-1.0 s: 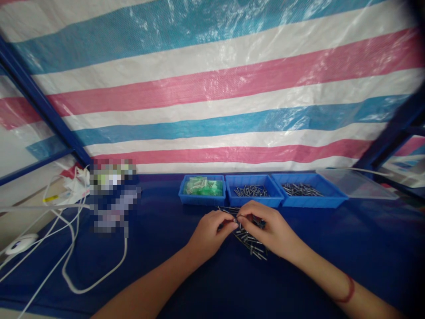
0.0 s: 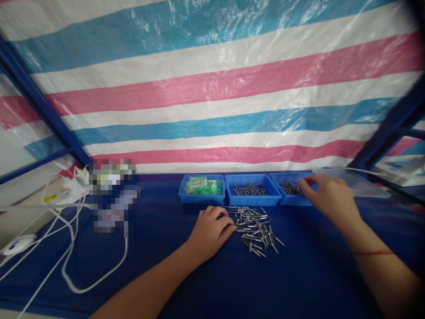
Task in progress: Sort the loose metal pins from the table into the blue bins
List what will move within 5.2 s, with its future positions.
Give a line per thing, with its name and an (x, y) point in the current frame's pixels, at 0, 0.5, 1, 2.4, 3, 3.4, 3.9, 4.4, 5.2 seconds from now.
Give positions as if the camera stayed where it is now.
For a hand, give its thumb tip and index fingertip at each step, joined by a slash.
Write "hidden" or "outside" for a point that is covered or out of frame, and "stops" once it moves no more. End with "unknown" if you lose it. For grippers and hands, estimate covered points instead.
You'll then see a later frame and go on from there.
metal pin: hidden (203, 257) hidden (204, 266) (231, 212) (232, 210) (234, 211) (232, 208) hidden
left hand: (236, 228)/(235, 228) (212, 200)/(223, 208) (206, 197)/(223, 207) (215, 200)/(229, 212) (233, 219)/(237, 222) (232, 215)/(236, 224) (233, 215)/(236, 224) (229, 213)/(227, 209) (228, 222)/(228, 226)
right hand: (299, 182)/(301, 185) (215, 267)/(203, 254) (209, 284)/(192, 263) (213, 267)/(203, 268) (240, 216)/(231, 213) (237, 215)/(236, 214) (241, 212)/(238, 214) (242, 210)/(239, 214) (261, 199)/(261, 203)

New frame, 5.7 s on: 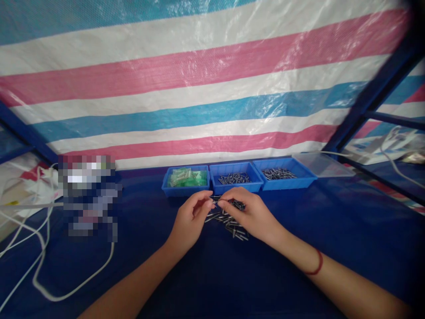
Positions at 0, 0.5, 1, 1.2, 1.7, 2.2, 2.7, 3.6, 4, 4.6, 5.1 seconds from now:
metal pin: (216, 199) (217, 204) (217, 203) (224, 191) hidden hidden hidden hidden hidden hidden hidden
left hand: (211, 204)/(213, 195) (217, 211)/(220, 210) (214, 208)/(215, 206) (216, 212)/(216, 199) (217, 218)/(219, 219) (210, 205)/(213, 201) (212, 205)/(214, 201) (211, 205)/(214, 202) (215, 218)/(218, 218) (214, 211)/(219, 211) (212, 205)/(209, 195)
right hand: (220, 204)/(219, 207) (221, 203)/(222, 206) (223, 206)/(220, 208) (233, 193)/(229, 195) (266, 168)/(267, 167) (215, 215)/(211, 215) (216, 213)/(212, 217) (228, 196)/(226, 199) (271, 169)/(270, 167) (218, 214)/(216, 213) (219, 209)/(218, 216)

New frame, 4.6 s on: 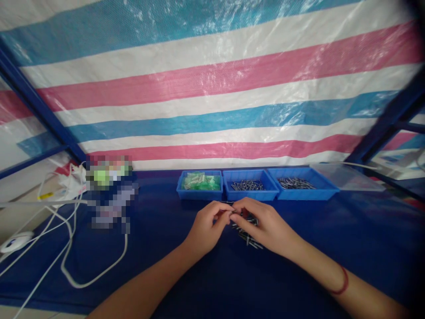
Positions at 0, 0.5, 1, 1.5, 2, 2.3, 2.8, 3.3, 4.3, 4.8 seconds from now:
left hand: (230, 214)/(234, 215) (228, 209)/(224, 198) (229, 208)/(229, 209) (229, 209)/(229, 208) (246, 246)/(249, 221) (242, 239)/(246, 225) (233, 223)/(236, 222) (231, 214)/(237, 217) (230, 212)/(233, 213) (231, 213)/(234, 209)
right hand: (234, 217)/(232, 217) (235, 213)/(234, 220) (232, 215)/(229, 222) (234, 213)/(232, 216) (299, 174)/(301, 178) (280, 183)/(282, 184) (245, 227)/(238, 220) (232, 224)/(229, 226) (231, 220)/(231, 223) (241, 206)/(241, 207)

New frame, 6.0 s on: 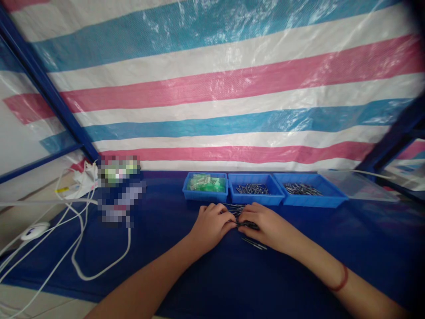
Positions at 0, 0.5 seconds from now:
right hand: (241, 229)/(240, 229) (243, 216)/(240, 219)

